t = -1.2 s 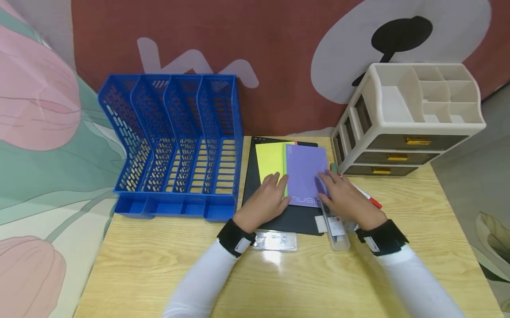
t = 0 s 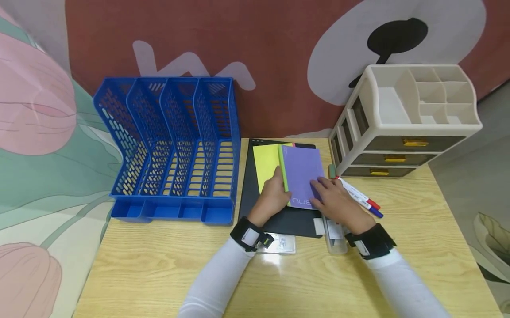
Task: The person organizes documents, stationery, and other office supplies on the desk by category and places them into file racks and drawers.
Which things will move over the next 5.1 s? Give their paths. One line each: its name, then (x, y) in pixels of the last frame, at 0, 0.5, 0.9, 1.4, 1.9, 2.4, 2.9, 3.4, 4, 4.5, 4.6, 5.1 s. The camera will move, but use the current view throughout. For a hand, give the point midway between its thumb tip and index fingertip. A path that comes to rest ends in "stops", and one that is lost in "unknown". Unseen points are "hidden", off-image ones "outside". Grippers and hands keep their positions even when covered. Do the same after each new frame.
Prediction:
purple notebook with green spine: (302, 177) (301, 164) (302, 159) (293, 165) (283, 171) (276, 167) (260, 162) (219, 150) (195, 139) (200, 131) (203, 130) (214, 128)
left hand: (288, 179) (283, 174) (276, 174) (266, 178) (264, 179) (257, 180) (249, 185) (215, 180) (192, 169) (201, 156) (204, 154) (213, 149)
right hand: (313, 191) (323, 174) (323, 162) (320, 169) (311, 173) (306, 172) (301, 174) (307, 175) (316, 185) (326, 193) (326, 195) (333, 198)

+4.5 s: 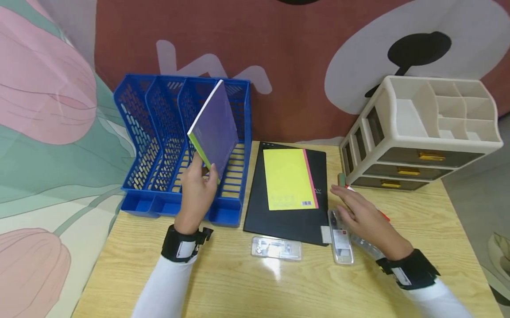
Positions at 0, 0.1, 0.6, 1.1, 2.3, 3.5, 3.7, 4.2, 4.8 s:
purple notebook with green spine: (215, 131) (218, 130) (229, 129) (232, 129) (241, 137) (240, 135) stops
left hand: (214, 155) (218, 153) (226, 149) (229, 145) (244, 149) (241, 147) (239, 147) (233, 145) (235, 142)
right hand: (336, 201) (337, 202) (343, 206) (344, 206) (357, 209) (361, 212) (361, 211) (358, 209) (350, 203)

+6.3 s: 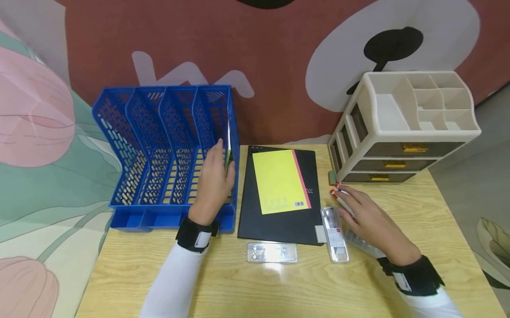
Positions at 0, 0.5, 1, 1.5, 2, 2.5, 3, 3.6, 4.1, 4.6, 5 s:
yellow notebook with pink spine: (280, 181) (280, 181) (280, 181) (281, 181) (281, 184) (282, 181) (277, 176) (265, 165) (266, 172) (268, 182) (267, 182)
left hand: (229, 150) (251, 174) (272, 190) (272, 198) (273, 201) (275, 198) (278, 182) (272, 168) (264, 178) (256, 183) (251, 190)
right hand: (339, 203) (332, 192) (309, 185) (303, 178) (307, 179) (303, 181) (293, 174) (273, 191) (268, 200) (300, 175) (301, 181)

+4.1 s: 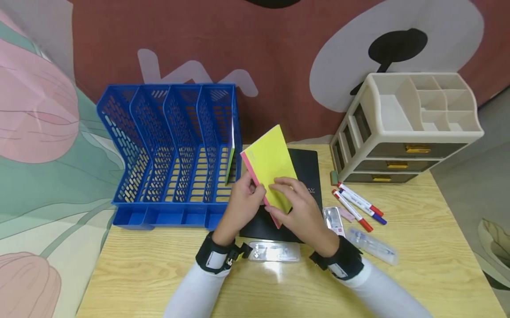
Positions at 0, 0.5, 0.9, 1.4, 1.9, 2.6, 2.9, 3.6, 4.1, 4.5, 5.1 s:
yellow notebook with pink spine: (270, 171) (272, 181) (271, 181) (248, 177) (201, 169) (175, 168) (185, 161) (200, 143) (216, 140) (224, 139) (230, 142)
left hand: (267, 177) (259, 182) (255, 189) (232, 196) (188, 191) (168, 191) (180, 183) (197, 161) (213, 155) (221, 151) (230, 152)
right hand: (271, 198) (303, 175) (304, 180) (306, 180) (328, 183) (339, 195) (340, 198) (336, 208) (336, 210) stops

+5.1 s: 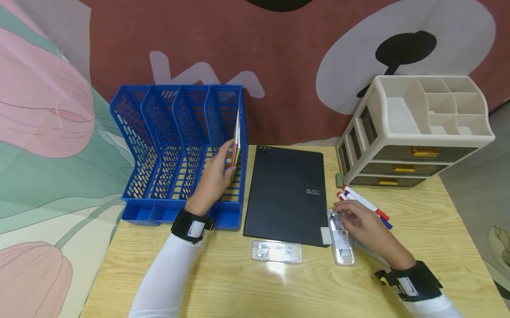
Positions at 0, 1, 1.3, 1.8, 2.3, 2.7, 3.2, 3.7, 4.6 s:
left hand: (235, 152) (238, 154) (238, 155) (236, 156) (237, 152) (229, 156) (225, 160) (252, 180) (276, 195)
right hand: (340, 216) (341, 219) (340, 218) (342, 218) (344, 217) (354, 213) (352, 205) (342, 196) (322, 191)

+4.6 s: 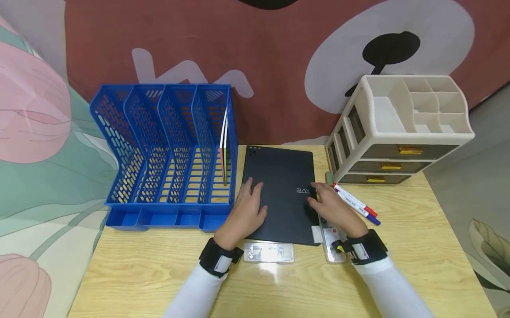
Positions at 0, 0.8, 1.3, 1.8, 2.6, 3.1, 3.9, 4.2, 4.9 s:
black folder: (278, 193) (278, 193) (282, 187) (280, 183) (283, 168) (285, 166) (275, 163) (272, 166) (266, 166)
left hand: (267, 195) (258, 195) (257, 189) (250, 182) (246, 176) (254, 174) (243, 173) (237, 179) (233, 180)
right hand: (313, 190) (316, 188) (317, 186) (318, 183) (320, 172) (325, 164) (317, 164) (314, 164) (307, 165)

